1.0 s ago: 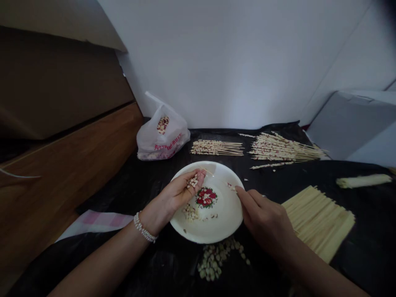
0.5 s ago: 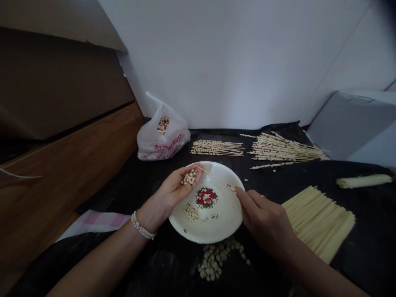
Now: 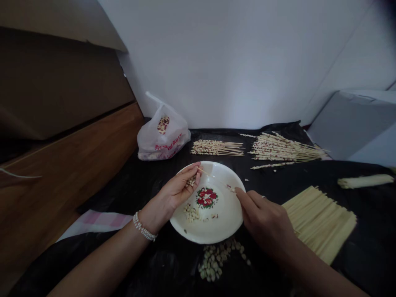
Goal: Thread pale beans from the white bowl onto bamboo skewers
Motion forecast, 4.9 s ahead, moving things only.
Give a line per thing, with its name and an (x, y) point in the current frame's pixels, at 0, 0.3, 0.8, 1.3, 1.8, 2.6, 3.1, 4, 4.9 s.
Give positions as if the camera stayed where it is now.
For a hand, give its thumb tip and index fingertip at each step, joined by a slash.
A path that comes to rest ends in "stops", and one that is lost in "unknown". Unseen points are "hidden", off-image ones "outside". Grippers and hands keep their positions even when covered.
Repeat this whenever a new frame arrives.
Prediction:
handful of pale beans: (191, 181) (191, 182) (190, 181) (191, 182) (191, 182) (190, 181) (190, 182) (193, 185) (208, 198)
left hand: (197, 172)/(198, 163) (198, 172)/(198, 163) (196, 170)/(197, 161) (197, 170)/(198, 162) (197, 170)/(197, 164) (196, 169)/(196, 162) (194, 169)/(196, 163) (198, 172)/(197, 166) (219, 185)/(215, 181)

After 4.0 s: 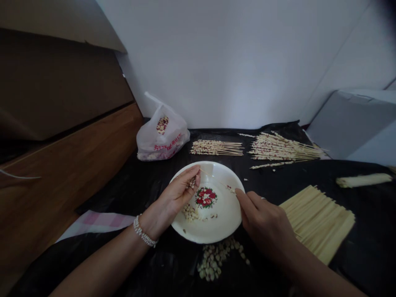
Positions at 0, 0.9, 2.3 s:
handful of pale beans: (192, 185) (207, 198) (192, 186)
left hand: (197, 171)/(196, 166) (217, 185)/(214, 181) (195, 171)/(198, 166)

